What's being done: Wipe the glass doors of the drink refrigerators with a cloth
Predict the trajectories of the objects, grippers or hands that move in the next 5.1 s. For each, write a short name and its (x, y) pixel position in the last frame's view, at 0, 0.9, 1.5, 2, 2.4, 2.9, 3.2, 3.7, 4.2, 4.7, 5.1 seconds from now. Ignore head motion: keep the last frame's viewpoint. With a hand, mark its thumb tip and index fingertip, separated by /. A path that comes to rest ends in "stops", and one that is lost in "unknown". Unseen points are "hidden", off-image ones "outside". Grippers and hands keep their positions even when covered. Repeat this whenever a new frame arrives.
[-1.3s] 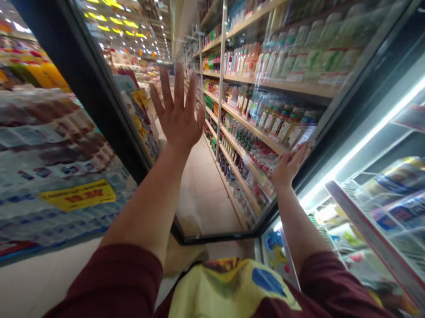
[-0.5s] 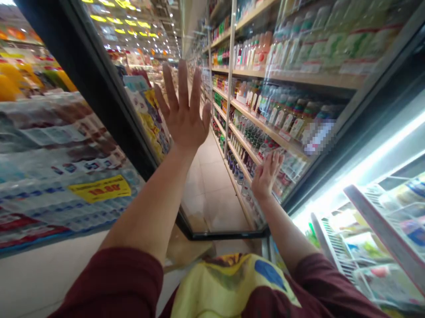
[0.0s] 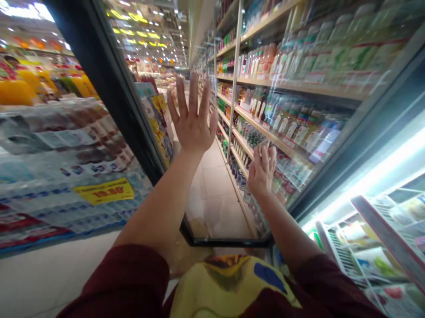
crumpled beige cloth: (265, 152) (259, 129) (272, 72) (268, 53) (263, 33) (293, 43) (289, 84) (329, 93) (288, 79) (259, 85) (250, 125)
framed glass refrigerator door: (231, 115) (234, 108) (239, 109) (239, 108) (241, 110) (240, 110) (238, 108) (237, 106) (239, 114) (238, 119) (238, 118)
left hand: (219, 113)/(209, 83) (219, 114)/(209, 85) (218, 116)/(208, 87) (218, 116)/(209, 86) (218, 116)/(207, 87) (216, 117)/(208, 87) (216, 117)/(208, 86) (216, 117)/(208, 86) (201, 118)/(201, 88) (190, 126)/(181, 100) (190, 126)/(180, 99)
right hand: (254, 165)/(256, 148) (246, 150)/(250, 129) (254, 108)/(262, 72) (249, 98)/(253, 59) (247, 78)/(246, 38) (268, 84)/(277, 48) (271, 112)/(282, 79) (306, 110)/(326, 81) (265, 111)/(277, 74) (241, 119)/(240, 85) (243, 145)/(235, 123)

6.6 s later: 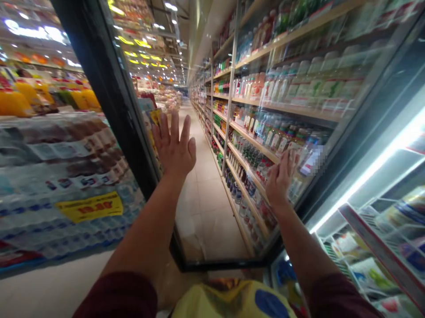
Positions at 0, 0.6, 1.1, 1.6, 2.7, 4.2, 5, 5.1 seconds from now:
crumpled beige cloth: (290, 160) (235, 146) (243, 156) (232, 163) (249, 124) (289, 118) (242, 146) (277, 123)
left hand: (196, 138)/(188, 118) (193, 169)/(189, 153) (193, 167)/(189, 153) (194, 165)/(190, 150) (195, 162)/(189, 147) (207, 165)/(200, 150) stops
right hand: (274, 170)/(285, 153) (225, 167)/(225, 147) (231, 170)/(235, 154) (225, 174)/(225, 158) (240, 142)/(238, 123) (270, 136)/(283, 115) (235, 159)/(232, 142) (258, 144)/(267, 123)

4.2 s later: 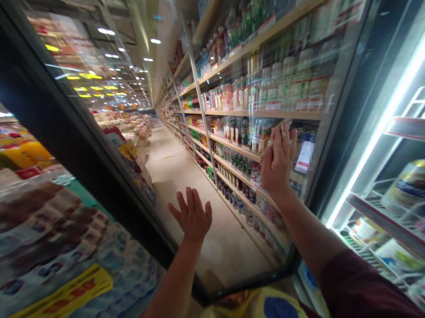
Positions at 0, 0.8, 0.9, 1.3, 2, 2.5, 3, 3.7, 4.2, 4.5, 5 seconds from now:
crumpled beige cloth: (283, 133) (240, 171) (271, 141) (245, 164) (272, 149) (277, 163) (273, 168) (216, 173) (231, 169) (272, 178) (264, 181)
right hand: (267, 155)/(276, 132) (236, 187)/(229, 171) (257, 165)/(261, 144) (240, 183)/(233, 167) (258, 168)/(265, 147) (265, 176)/(272, 158) (262, 181)/(268, 165) (221, 187)/(204, 174) (232, 187)/(223, 172) (261, 188)/(268, 172) (254, 191)/(258, 176)

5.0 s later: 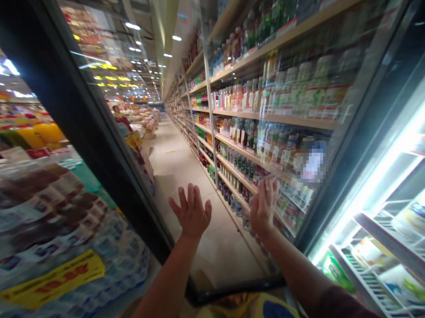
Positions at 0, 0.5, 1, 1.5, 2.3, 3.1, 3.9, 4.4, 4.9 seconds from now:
crumpled beige cloth: (268, 187) (254, 191) (249, 194) (241, 193) (266, 141) (226, 172) (224, 162) (205, 169) (227, 187)
framed glass refrigerator door: (231, 148) (231, 150) (229, 148) (230, 151) (232, 153) (234, 154) (235, 156) (234, 161) (230, 159)
left hand: (207, 200)/(196, 187) (208, 199)/(196, 187) (208, 199)/(197, 188) (207, 200)/(196, 188) (209, 200)/(199, 186) (218, 208)/(208, 195) (245, 186)/(248, 164) (219, 184)/(210, 164) unknown
right hand: (256, 196)/(263, 181) (245, 199)/(245, 183) (244, 203)/(240, 188) (237, 203)/(233, 188) (255, 160)/(255, 137) (216, 197)/(215, 175) (275, 192)/(280, 177) (273, 195)/(286, 180) (271, 195)/(285, 181)

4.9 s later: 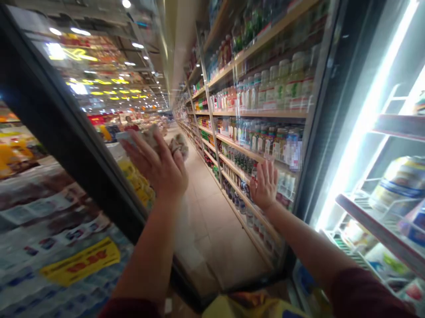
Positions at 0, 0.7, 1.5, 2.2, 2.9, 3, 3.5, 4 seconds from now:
crumpled beige cloth: (203, 169) (228, 187) (173, 166) (222, 198) (183, 176) (173, 166) (181, 157) (193, 161)
right hand: (252, 180)/(259, 166) (250, 182)/(256, 168) (246, 185)/(253, 168) (246, 185)/(254, 169) (247, 184)/(253, 168) (247, 184)/(253, 168) (245, 181)/(252, 167) (245, 181)/(248, 165)

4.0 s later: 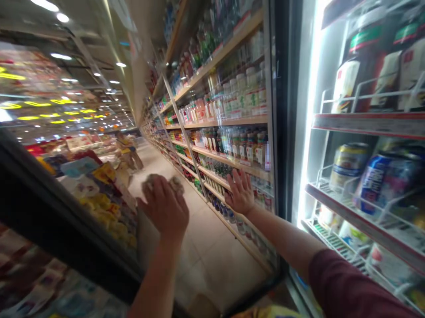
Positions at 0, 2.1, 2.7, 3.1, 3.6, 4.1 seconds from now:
framed glass refrigerator door: (183, 163) (263, 162) hidden hidden hidden hidden

